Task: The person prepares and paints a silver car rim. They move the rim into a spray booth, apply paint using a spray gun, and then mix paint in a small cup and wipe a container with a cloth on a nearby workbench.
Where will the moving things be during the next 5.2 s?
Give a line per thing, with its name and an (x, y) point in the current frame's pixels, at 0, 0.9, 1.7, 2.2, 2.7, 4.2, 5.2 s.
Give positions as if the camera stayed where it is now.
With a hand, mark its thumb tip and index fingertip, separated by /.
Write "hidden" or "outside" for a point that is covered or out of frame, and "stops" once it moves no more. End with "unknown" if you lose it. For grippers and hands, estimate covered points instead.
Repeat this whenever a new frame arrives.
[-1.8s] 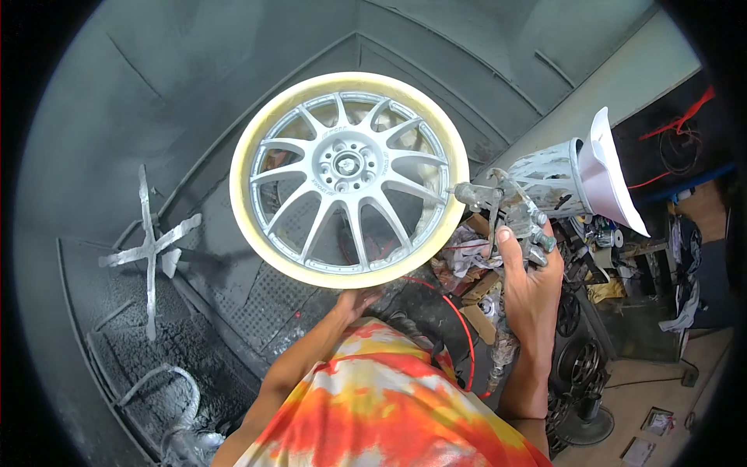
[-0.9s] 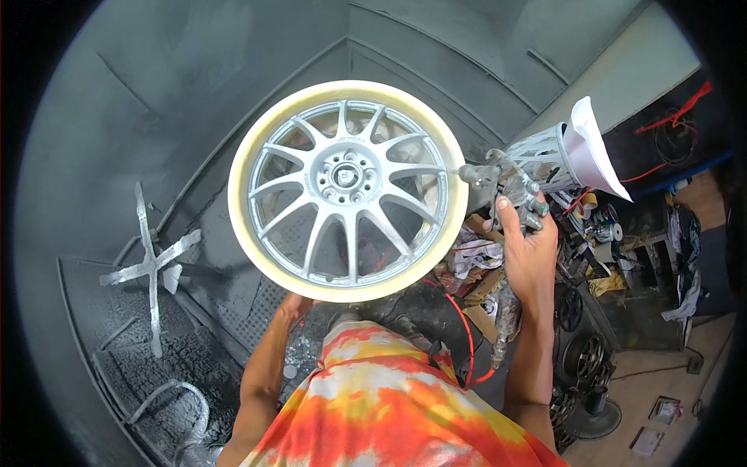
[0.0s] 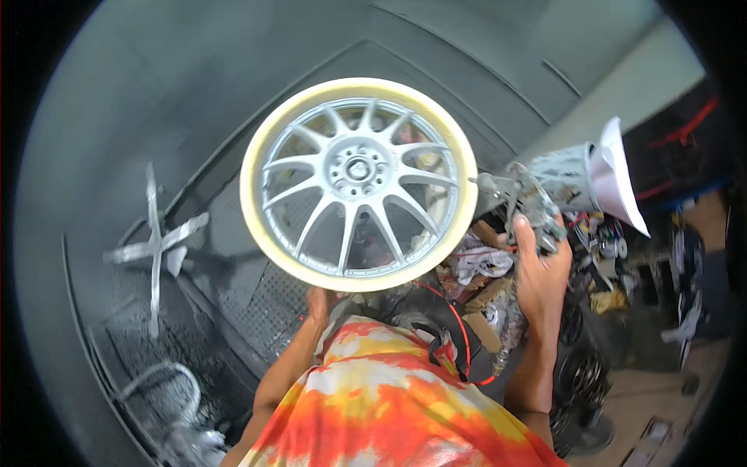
spray gun with white paper strainer: (546, 193) (385, 415) (450, 430) (433, 423) (405, 436) (413, 437) (409, 448)
small white cup of silver paint: hidden (397, 419) (397, 419) (399, 429) (402, 457) (395, 457) outside
left hand: (323, 276)/(334, 279) (407, 413)/(395, 413) (447, 424)/(444, 420) (436, 417)/(434, 413) (412, 429)/(411, 425) (419, 430)/(415, 425) (418, 444)/(409, 440)
right hand: (522, 217)/(520, 208) (418, 413)/(409, 414) (408, 406)/(390, 419) (402, 417)/(393, 437) (391, 451)/(405, 464) (392, 446)/(390, 466) (410, 420)/(401, 424)

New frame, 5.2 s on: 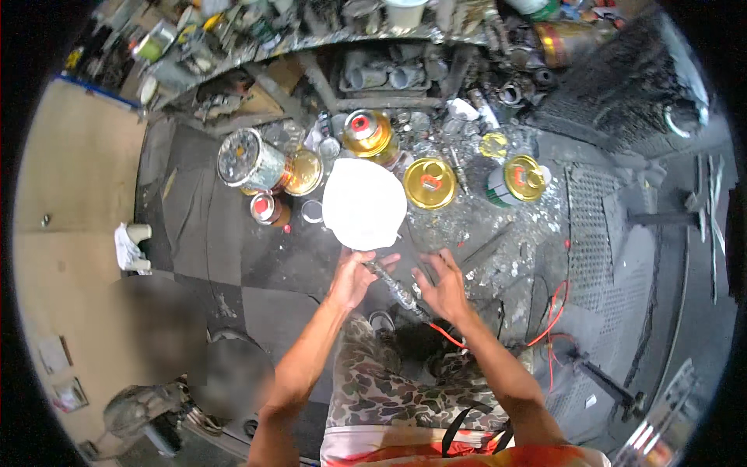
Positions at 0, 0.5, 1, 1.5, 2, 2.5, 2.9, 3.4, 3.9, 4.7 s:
silver car rim with yellow masking tape: (663, 430) (663, 430) (663, 430) (663, 430) (663, 430) (663, 429) (664, 427) (666, 426) (664, 420) (638, 409)
spray gun with white paper strainer: (365, 224) (617, 278) hidden hidden hidden hidden hidden hidden hidden hidden
small white cup of silver paint: (447, 204) (583, 258) hidden hidden hidden hidden hidden hidden hidden hidden
left hand: (369, 253)/(374, 235) (594, 356)/(587, 331) unknown
right hand: (416, 276)/(422, 255) (577, 381)/(611, 338) unknown

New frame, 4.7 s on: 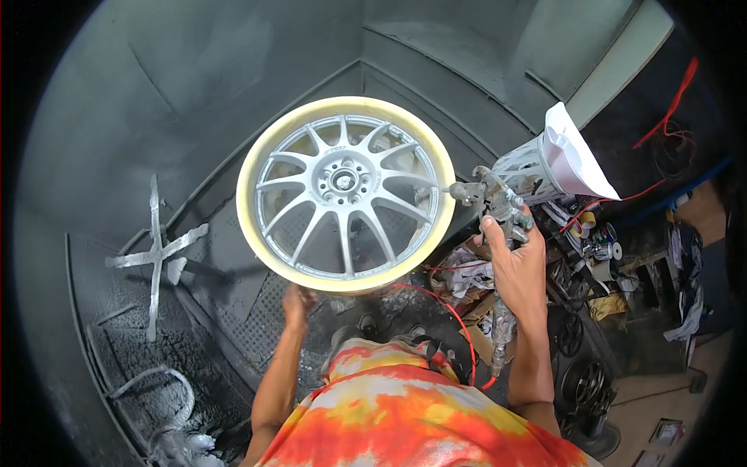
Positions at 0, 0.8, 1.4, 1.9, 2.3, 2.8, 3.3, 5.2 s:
spray gun with white paper strainer: (519, 189) (528, 192) (528, 197) (476, 223) (429, 235) (414, 225) (426, 226) (441, 213)
left hand: (292, 278)/(306, 285) (304, 267)/(311, 268) (292, 274)/(300, 278) (291, 274)/(299, 277) (295, 275)/(301, 277) (318, 287)/(325, 289) (368, 297)/(373, 298) (302, 277)/(309, 277)
right hand: (489, 219)/(492, 210) (501, 220)/(501, 211) (505, 229)/(506, 220) (457, 267)/(455, 252) (412, 291)/(415, 279) (398, 276)/(403, 263) (410, 287)/(413, 265) (421, 267)/(424, 252)

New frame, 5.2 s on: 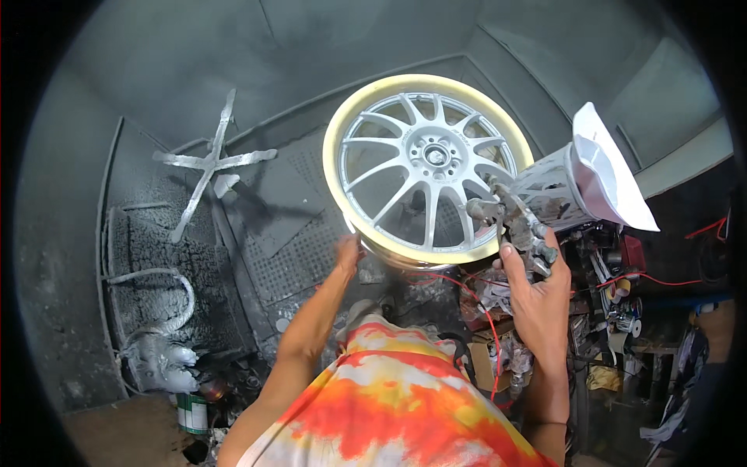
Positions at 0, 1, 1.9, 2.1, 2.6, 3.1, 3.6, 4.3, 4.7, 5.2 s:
spray gun with white paper strainer: (539, 208) (515, 205) (529, 182) (510, 164) (484, 90) (483, 81) (501, 78) (500, 79) (494, 79) (501, 80)
left hand: (354, 234)/(361, 237) (391, 272)/(395, 276) (356, 248)/(363, 249) (349, 233)/(361, 235) (350, 229)/(363, 229) (345, 205)/(358, 203) (364, 239)/(378, 242) (342, 222)/(351, 226) (356, 226)/(360, 226) (389, 266)/(393, 270)
right hand: (507, 249)/(512, 238) (487, 250)/(491, 236) (506, 225)/(509, 217) (486, 207)/(487, 195) (465, 123)/(468, 123) (463, 111)/(465, 113) (479, 101)/(486, 100) (477, 104)/(483, 102) (473, 103)/(475, 104) (479, 105)/(485, 102)

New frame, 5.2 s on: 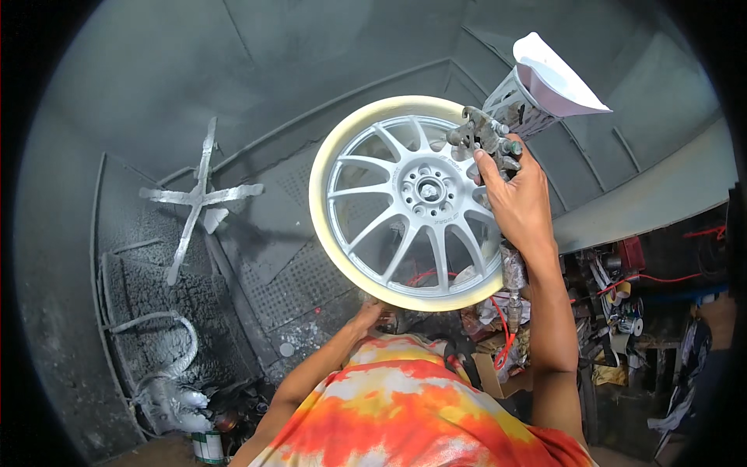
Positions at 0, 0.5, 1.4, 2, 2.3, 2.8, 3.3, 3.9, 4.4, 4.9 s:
spray gun with white paper strainer: (507, 121) (499, 122) (530, 122) (572, 143) (626, 222) (629, 229) (620, 220) (606, 226) (595, 244) (590, 166)
left hand: (388, 298)/(392, 301) (362, 290)/(365, 292) (354, 262)/(365, 264) (378, 283)/(401, 284) (388, 289)/(408, 285) (386, 290)/(407, 285) (320, 226)/(334, 232) (347, 269)/(360, 273) (345, 271)/(353, 272) (350, 275)/(359, 275)
right hand: (481, 155)/(487, 147) (476, 156)/(478, 148) (505, 149)/(509, 145) (548, 169)/(549, 161) (605, 249)/(604, 235) (609, 267)/(607, 250) (599, 254)/(593, 243) (590, 273)/(585, 257) (581, 280)/(587, 264) (573, 189)/(579, 180)

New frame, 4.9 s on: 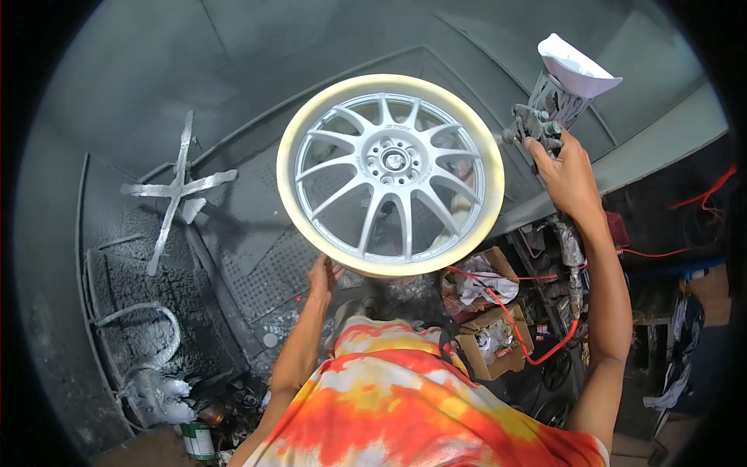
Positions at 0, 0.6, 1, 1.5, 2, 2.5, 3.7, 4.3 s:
spray gun with white paper strainer: (549, 117) (546, 134) (552, 231) (560, 250) (551, 229) (566, 201) (565, 196) (570, 196)
left hand: (323, 253)/(333, 254) (319, 233)/(326, 230) (327, 243)/(336, 242) (378, 267)/(391, 267) (385, 268)/(397, 268) (373, 266)/(387, 269) (318, 248)/(337, 253) (322, 242)/(340, 250)
right hand: (531, 139)/(539, 133) (529, 169)/(526, 164) (526, 266)/(526, 257) (527, 270)/(530, 268) (516, 250)/(519, 248) (537, 215)/(539, 213) (540, 210)/(541, 206) (541, 212)/(543, 208)

